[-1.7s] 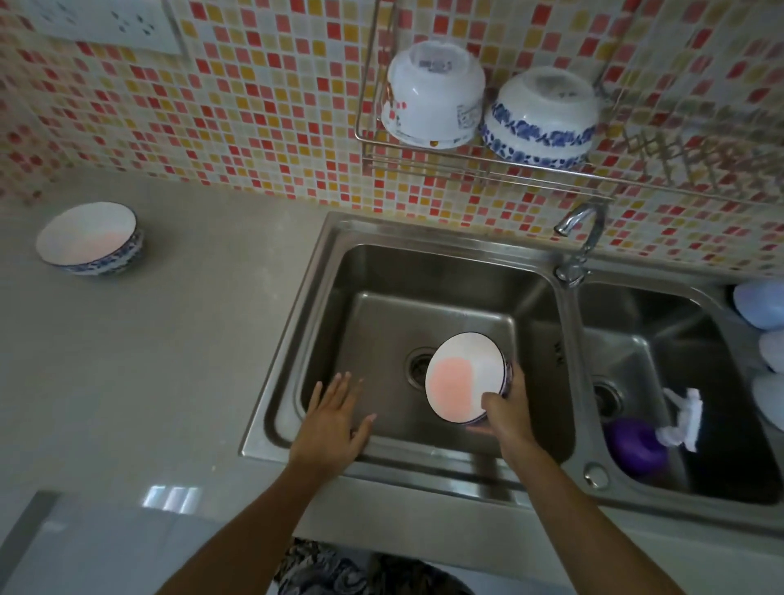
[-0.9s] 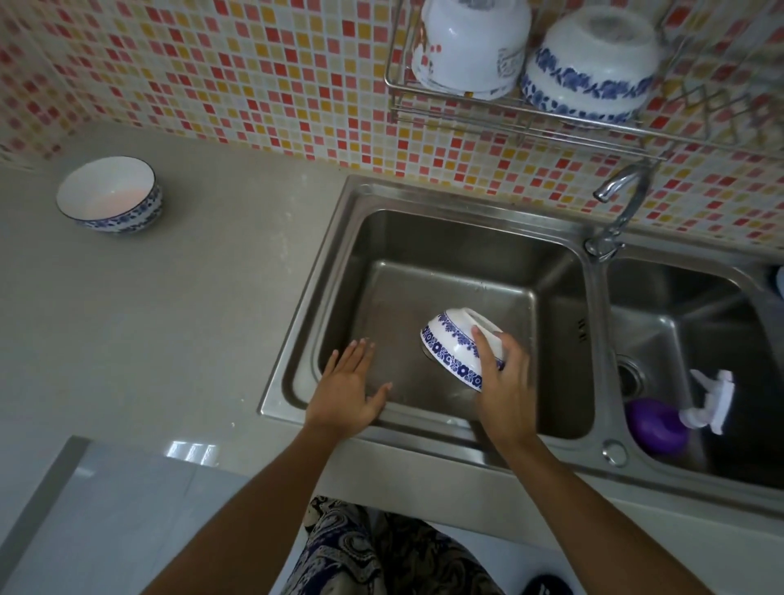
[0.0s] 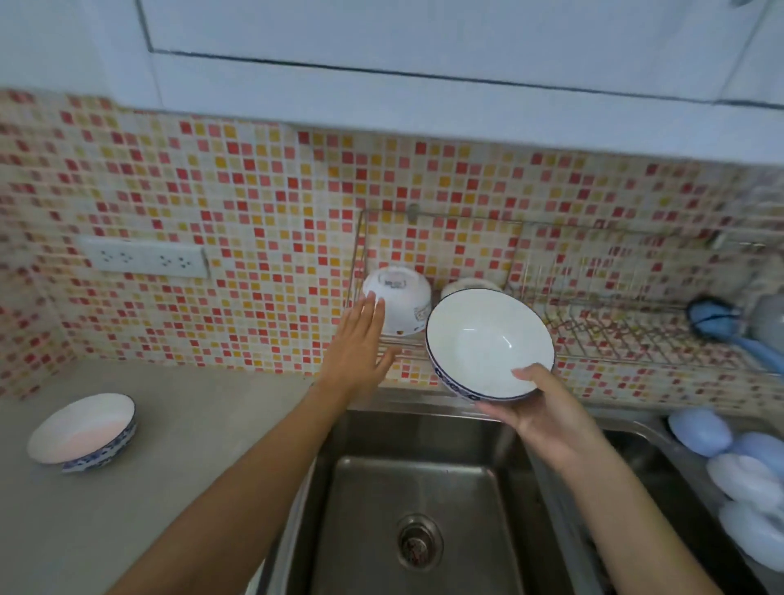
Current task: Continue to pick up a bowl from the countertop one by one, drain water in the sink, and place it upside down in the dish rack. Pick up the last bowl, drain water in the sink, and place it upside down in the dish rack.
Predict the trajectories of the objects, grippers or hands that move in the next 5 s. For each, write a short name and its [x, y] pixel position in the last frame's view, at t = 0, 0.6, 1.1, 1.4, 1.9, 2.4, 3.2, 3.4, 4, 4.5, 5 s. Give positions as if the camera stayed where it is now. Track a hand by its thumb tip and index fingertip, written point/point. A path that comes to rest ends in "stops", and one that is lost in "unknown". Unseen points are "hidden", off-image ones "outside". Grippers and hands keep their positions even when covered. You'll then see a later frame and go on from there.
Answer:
white bowl with dark blue geometric band: [489, 346] [469, 260] [440, 253] [405, 274] [401, 283] [402, 296] [402, 303] [402, 303] [395, 297] stops
left hand: [398, 342]/[380, 298] [390, 304]/[377, 268] [382, 252]/[372, 238] [369, 248]/[366, 233] [383, 289]/[372, 258] [389, 303]/[379, 265] [401, 324]/[397, 277] [403, 312]/[396, 271] [334, 320]/[314, 280] [21, 436]/outside [35, 447]/[30, 444]
right hand: [507, 376]/[505, 348] [474, 272]/[510, 230] [427, 279]/[443, 221] [414, 317]/[401, 260] [405, 323]/[392, 274] [404, 318]/[407, 271] [420, 314]/[430, 278] [418, 311]/[445, 273] [368, 331]/[380, 300] [131, 438]/[150, 410] [96, 441]/[124, 434]

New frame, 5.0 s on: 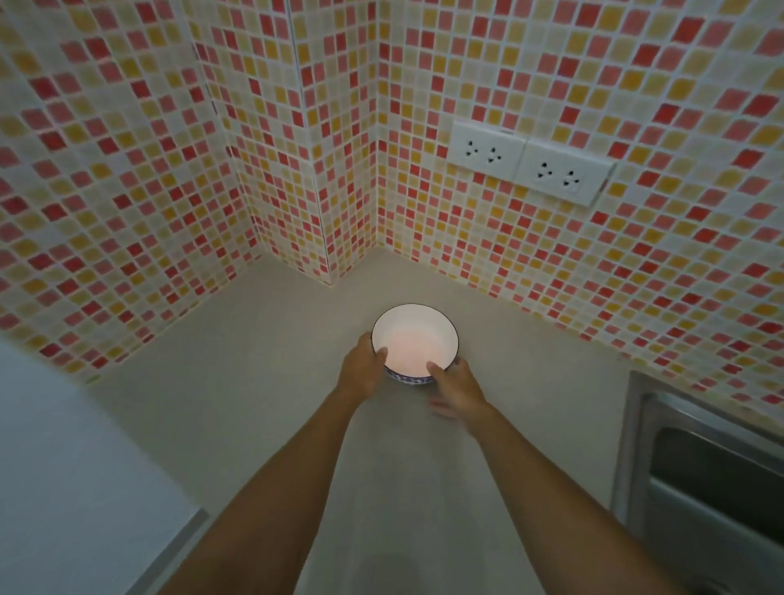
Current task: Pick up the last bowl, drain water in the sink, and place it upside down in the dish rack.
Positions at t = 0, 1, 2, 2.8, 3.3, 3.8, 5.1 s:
white bowl with blue floral pattern: [415, 343] [710, 592] outside outside outside outside outside
left hand: [383, 350]/[371, 339] [649, 571]/[658, 517] outside outside outside outside outside
right hand: [428, 364]/[442, 360] outside/[716, 590] outside outside outside unknown

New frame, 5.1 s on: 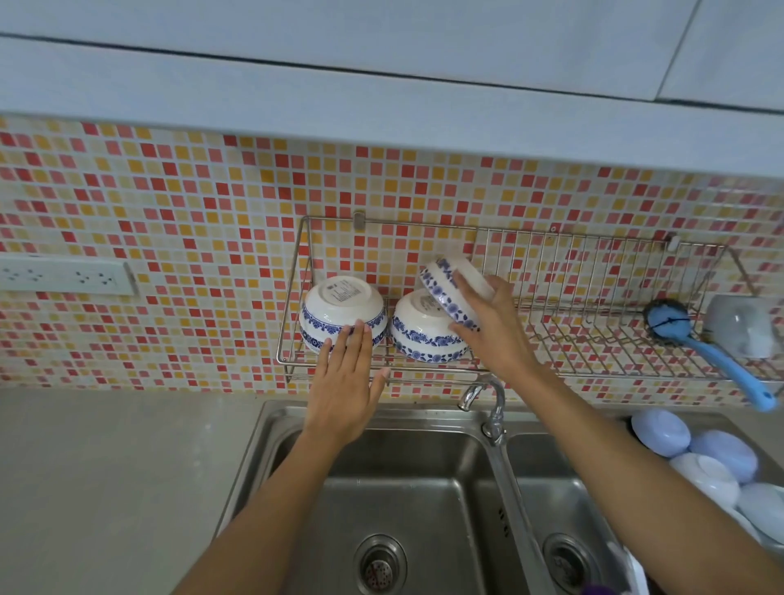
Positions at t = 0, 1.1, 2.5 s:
white bowl with blue floral pattern: [456, 291] [433, 312] [430, 313]
left hand: [388, 367]/[365, 324] [413, 343]/[404, 300] [371, 314]/[349, 288]
right hand: [454, 327]/[461, 274] [443, 324]/[461, 281] [428, 337]/[448, 293]

